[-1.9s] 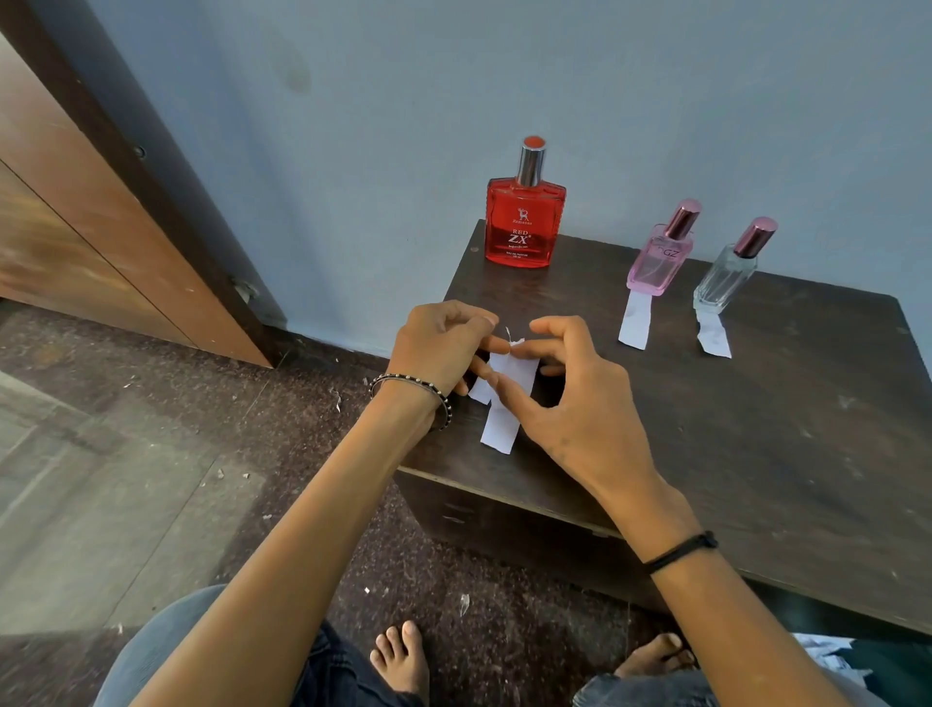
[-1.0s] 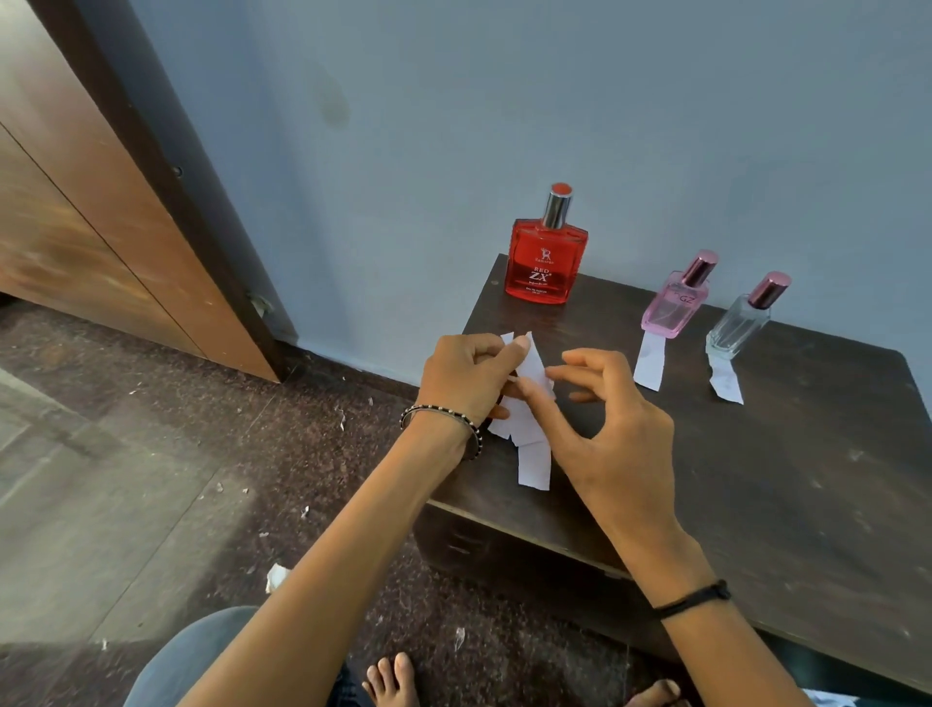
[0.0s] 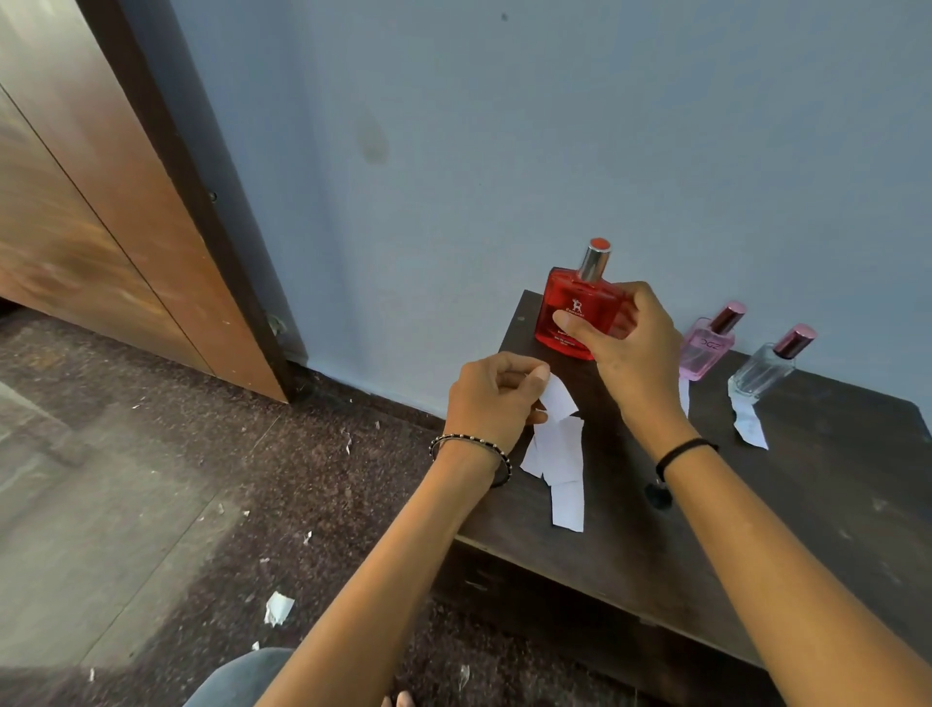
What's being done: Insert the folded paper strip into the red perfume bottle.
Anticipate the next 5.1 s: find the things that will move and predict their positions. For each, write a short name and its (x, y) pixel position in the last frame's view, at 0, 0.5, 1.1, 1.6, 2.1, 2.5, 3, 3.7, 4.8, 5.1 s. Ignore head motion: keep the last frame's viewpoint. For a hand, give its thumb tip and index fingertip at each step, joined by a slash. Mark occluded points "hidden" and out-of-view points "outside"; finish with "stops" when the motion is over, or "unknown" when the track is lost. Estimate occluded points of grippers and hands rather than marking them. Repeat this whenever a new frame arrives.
red perfume bottle: (578, 313) (672, 447) (659, 479) (651, 470) (652, 474) (652, 470) (701, 472) (706, 481) (672, 475) (689, 473)
silver perfume cap with red top: (594, 259) (694, 356) (654, 385) (646, 383) (644, 388) (644, 387) (607, 366) (621, 384) (622, 389) (606, 371)
white paper strip: (555, 395) (596, 389) hidden hidden hidden hidden (617, 390) (636, 409) (635, 420) (631, 395)
left hand: (541, 365)/(543, 368) (583, 355)/(598, 366) (650, 369)/(641, 407) (651, 364)/(643, 415) (644, 361)/(597, 423) (646, 364)/(615, 432) (613, 339)/(603, 372) (626, 358)/(616, 391) (633, 363)/(621, 385) (612, 345)/(611, 371)
right hand: (559, 311)/(598, 289) (656, 424)/(672, 382) (650, 462)/(637, 420) (631, 446)/(631, 415) (631, 445)/(625, 418) (624, 447)/(638, 435) (699, 460)/(661, 408) (656, 467)/(690, 380) (618, 491)/(660, 401) (622, 493)/(686, 385)

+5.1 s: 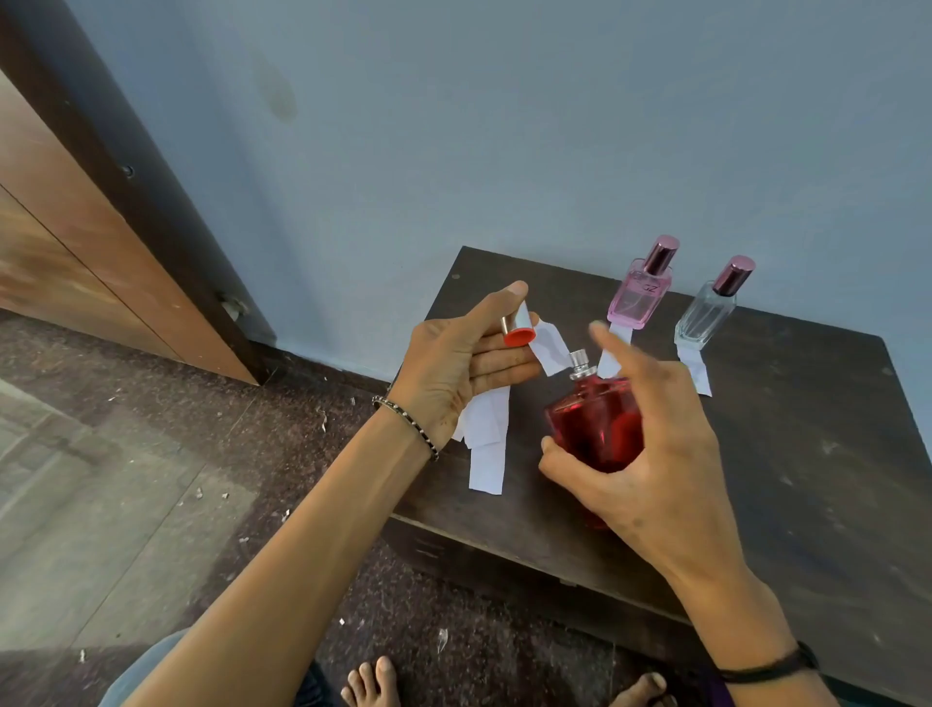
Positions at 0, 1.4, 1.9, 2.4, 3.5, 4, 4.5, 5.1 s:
red perfume bottle: (599, 426) (584, 416) (566, 403) (568, 402) (617, 386) (722, 398) (863, 382) (888, 323)
silver perfume cap with red top: (517, 322) (529, 310) (534, 314) (530, 314) (592, 289) (731, 293) (921, 286) outside
white paper strip: (549, 347) (562, 325) (562, 321) (556, 321) (558, 321) (617, 389) (731, 428) (791, 394)
left hand: (524, 294)/(531, 324) (525, 285)/(537, 324) (542, 292)/(534, 352) (539, 292)/(524, 347) (538, 291)/(558, 316) (606, 376)/(617, 363) (728, 421)/(725, 408) (779, 399)/(778, 379)
right hand: (530, 452)/(596, 330) (581, 411)/(561, 383) (578, 419)/(572, 379) (585, 407)/(586, 382) (639, 395)/(626, 364) (728, 401)/(719, 367) (849, 377)/(874, 341) (867, 334)/(905, 293)

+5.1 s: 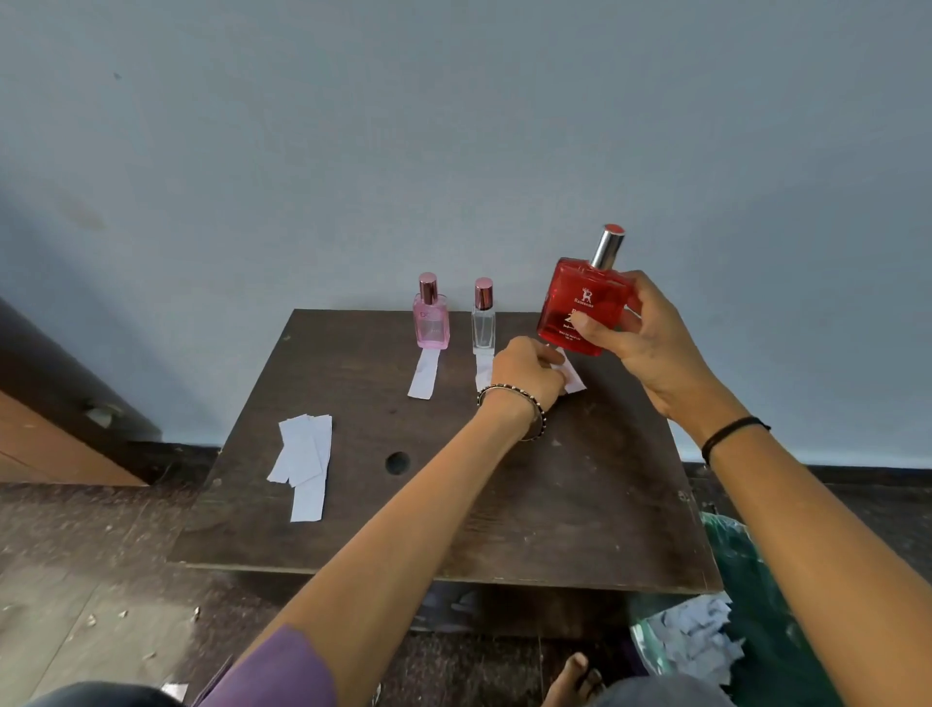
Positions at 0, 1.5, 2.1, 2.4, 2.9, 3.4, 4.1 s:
red perfume bottle: (585, 306) (566, 320) stops
silver perfume cap with red top: (607, 246) (575, 271) stops
white paper strip: (569, 373) (550, 376) stops
pile of white paper strips: (304, 459) (304, 459) (304, 459) (304, 459) (304, 459) (276, 456) (263, 457)
left hand: (557, 379)/(559, 363) (538, 387)/(543, 383) (542, 387)/(537, 378) (505, 393)/(506, 396) (310, 416)/(327, 404) (241, 437)/(266, 410) (240, 429)/(265, 400)
right hand: (573, 318)/(594, 281) (559, 395)/(548, 370) (545, 415)/(553, 373) (518, 411)/(519, 377) (335, 465)/(339, 426) (276, 509)/(293, 422) (253, 493)/(256, 442)

